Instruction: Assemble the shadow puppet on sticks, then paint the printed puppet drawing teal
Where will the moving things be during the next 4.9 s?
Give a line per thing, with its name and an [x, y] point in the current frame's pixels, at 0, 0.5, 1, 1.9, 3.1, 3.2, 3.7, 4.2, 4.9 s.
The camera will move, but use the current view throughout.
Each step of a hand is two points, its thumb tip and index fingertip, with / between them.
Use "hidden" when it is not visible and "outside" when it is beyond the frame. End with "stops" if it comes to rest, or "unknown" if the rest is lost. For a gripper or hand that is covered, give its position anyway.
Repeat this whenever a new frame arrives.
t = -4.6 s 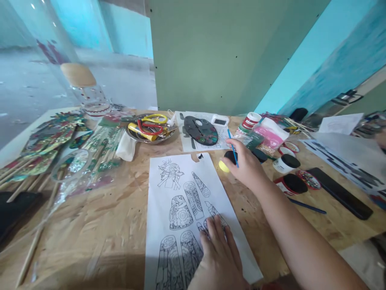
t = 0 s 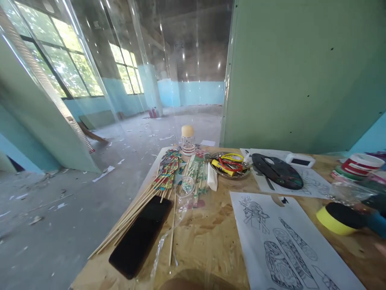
blue paintbrush: hidden hidden hidden outside outside outside outside [307, 212] [302, 211]
teal paint jar: [375, 221] [375, 221] [375, 221] [381, 223] outside outside outside [278, 230] [274, 224]
black jar lid: [380, 207] [380, 207] [380, 207] outside outside outside outside [297, 224] [290, 220]

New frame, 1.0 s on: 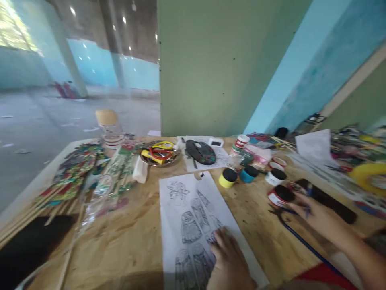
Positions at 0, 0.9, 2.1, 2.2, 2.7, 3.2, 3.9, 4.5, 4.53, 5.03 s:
blue paintbrush: hidden [251, 165] [258, 184] [258, 183] [264, 201] [202, 180] [200, 180] [206, 182] stops
teal paint jar: [248, 175] [243, 173] [246, 197] [246, 195] [246, 217] [188, 200] [187, 197] [186, 197] [186, 198] [190, 198]
black jar lid: [251, 170] [246, 168] [249, 191] [250, 189] [255, 210] [195, 192] [192, 190] [194, 192] [194, 193] [198, 193]
left hand: [242, 267]/[232, 238] [239, 271]/[230, 240] [247, 271]/[232, 239] [247, 272]/[232, 239] [249, 272]/[231, 240] [198, 209]/[192, 193] [191, 204]/[188, 194] [190, 203]/[186, 189] [191, 204]/[186, 189] [197, 208]/[195, 194]

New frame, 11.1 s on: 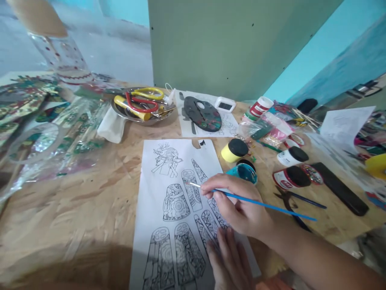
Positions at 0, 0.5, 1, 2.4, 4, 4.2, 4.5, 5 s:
blue paintbrush: [253, 201] [239, 188] [237, 188] [239, 188] [243, 192] [246, 192] [244, 191] [249, 193]
left hand: [245, 263]/[233, 246] [256, 263]/[237, 247] [266, 257]/[245, 249] [267, 248]/[246, 246] [257, 272]/[245, 246] [258, 272]/[245, 246] [258, 271]/[247, 245] [260, 269]/[246, 248]
right hand: [215, 195]/[205, 195] [208, 188]/[203, 188] [207, 188]/[202, 189] [208, 190]/[204, 194] [212, 195]/[208, 201] stops

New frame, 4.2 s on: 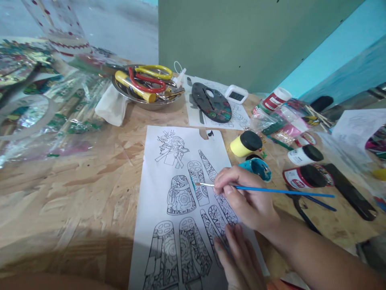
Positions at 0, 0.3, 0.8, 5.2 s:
blue paintbrush: [265, 190] [263, 189] [268, 191] [250, 174]
right hand: [224, 188]/[220, 193] [223, 189]/[220, 195] [224, 189]/[221, 194] [221, 178]/[215, 175]

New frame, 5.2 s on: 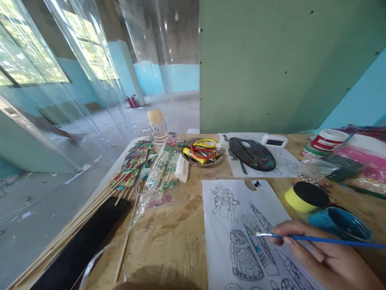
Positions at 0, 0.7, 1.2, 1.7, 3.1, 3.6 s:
blue paintbrush: [320, 239] [336, 247] [319, 242] [323, 242] [322, 240] [320, 239]
right hand: [283, 239]/[274, 235] [285, 241]/[282, 242] [276, 241]/[270, 238] [279, 241]/[273, 237] [278, 240]/[273, 236] [278, 240]/[276, 240]

